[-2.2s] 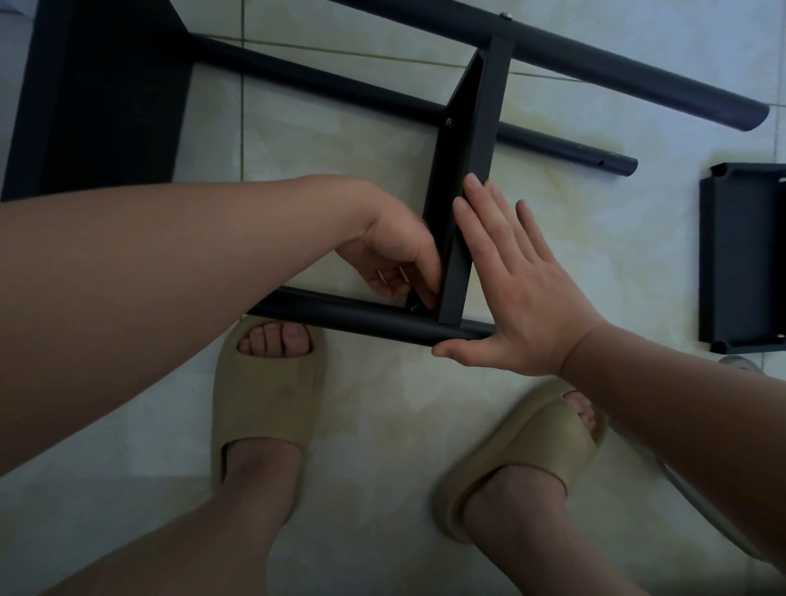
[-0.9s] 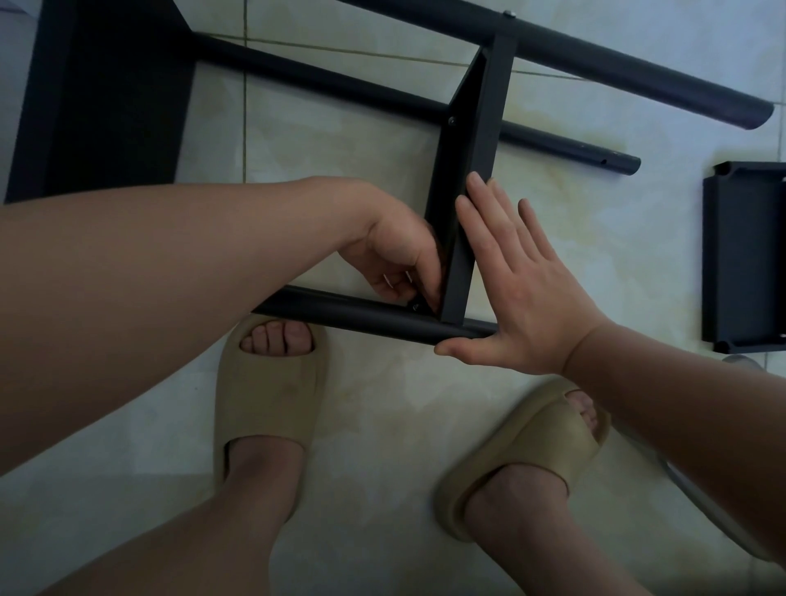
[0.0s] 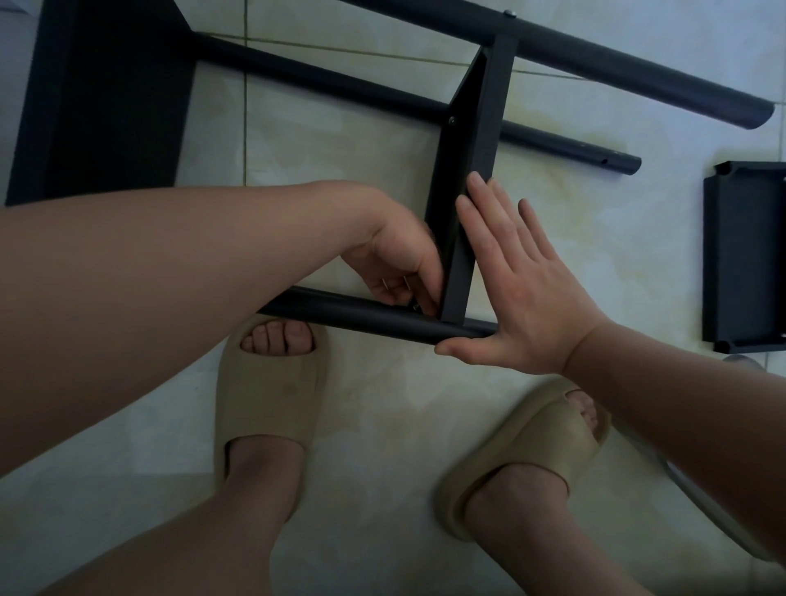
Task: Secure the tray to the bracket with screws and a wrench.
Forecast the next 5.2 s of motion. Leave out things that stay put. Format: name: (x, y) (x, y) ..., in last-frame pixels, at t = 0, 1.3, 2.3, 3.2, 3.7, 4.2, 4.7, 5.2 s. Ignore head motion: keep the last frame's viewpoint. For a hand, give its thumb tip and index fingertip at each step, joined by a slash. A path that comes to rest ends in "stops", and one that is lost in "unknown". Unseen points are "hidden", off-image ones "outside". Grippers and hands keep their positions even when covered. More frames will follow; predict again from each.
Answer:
black metal shelf rack frame: (462, 170) (462, 170) (462, 169) (465, 165) (473, 218) (458, 202) (501, 148) outside
left hand: (434, 310)/(439, 313) (429, 311)/(440, 309) (438, 308)/(444, 315) (425, 298)/(445, 298) (506, 154)/(518, 136) (544, 93)/(588, 43) outside unknown
right hand: (430, 334)/(465, 197) (430, 334)/(466, 198) (428, 334)/(466, 198) (430, 337)/(463, 200) (525, 338)/(543, 227) (518, 346)/(500, 304) (588, 334)/(575, 304) outside

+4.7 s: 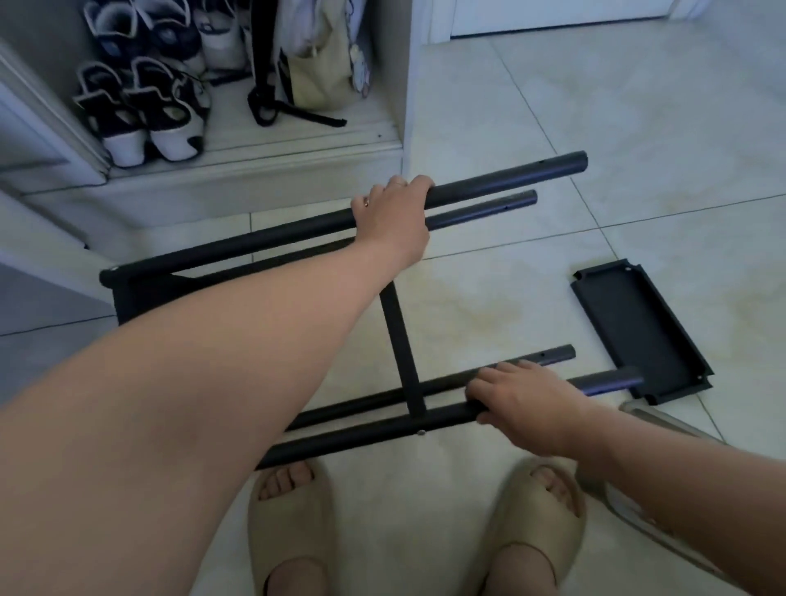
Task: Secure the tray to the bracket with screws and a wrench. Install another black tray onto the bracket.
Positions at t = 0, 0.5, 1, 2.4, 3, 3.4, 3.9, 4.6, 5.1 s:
black metal shelf rack frame: (393, 317) (382, 251) (314, 219) stops
black tray with notched corners: (641, 329) (641, 329) (641, 329) (641, 329) (641, 329) (641, 329) (636, 327) (636, 310) outside
left hand: (409, 213)/(431, 189) (243, 76)/outside (131, 230)/(99, 185) (237, 359)/(164, 293) (624, 424)/(569, 320) (645, 360)/(607, 315) (649, 364)/(632, 357) (612, 306)/(609, 297) (724, 330)/(701, 334)
right hand: (468, 410)/(460, 393) (585, 320)/(548, 298) (541, 261)/(524, 230) (522, 329)/(554, 209) (720, 408)/(754, 328) (672, 332)/(691, 294) (650, 344)/(688, 326) (669, 342)/(662, 347) outside

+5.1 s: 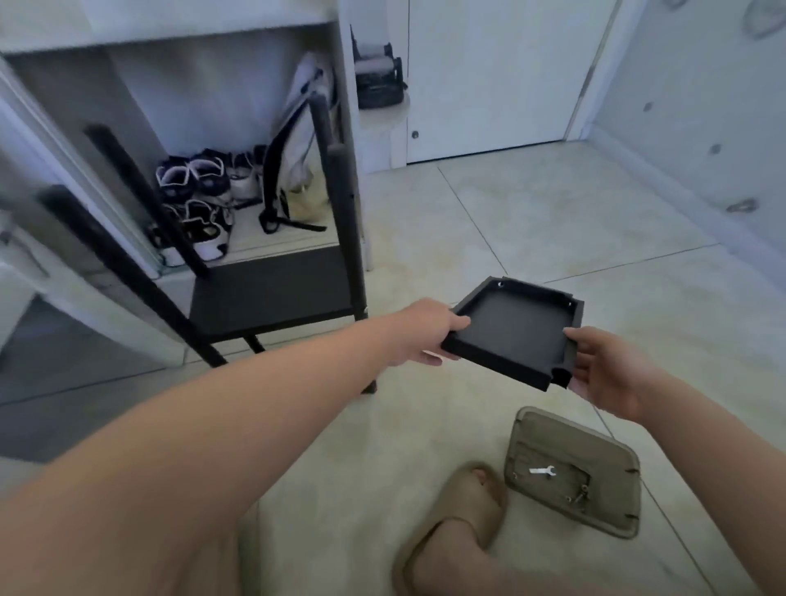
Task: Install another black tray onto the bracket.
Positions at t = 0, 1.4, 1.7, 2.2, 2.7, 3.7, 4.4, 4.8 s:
black tray with notched corners: (516, 331) outside (112, 42) (176, 69) (170, 100) (179, 120) (181, 127) (194, 124)
left hand: (466, 322)/(468, 328) outside outside (136, 124)/(171, 151) (138, 149)/(162, 167) (138, 146)/(163, 169) (136, 149)/(161, 171) (153, 156)/(180, 179)
right hand: (561, 335)/(555, 345) (199, 48)/(206, 82) (237, 90)/(245, 114) (257, 99)/(269, 117) (249, 125)/(255, 136) (247, 128)/(260, 146) (255, 141)/(264, 157) (264, 133)/(274, 152)

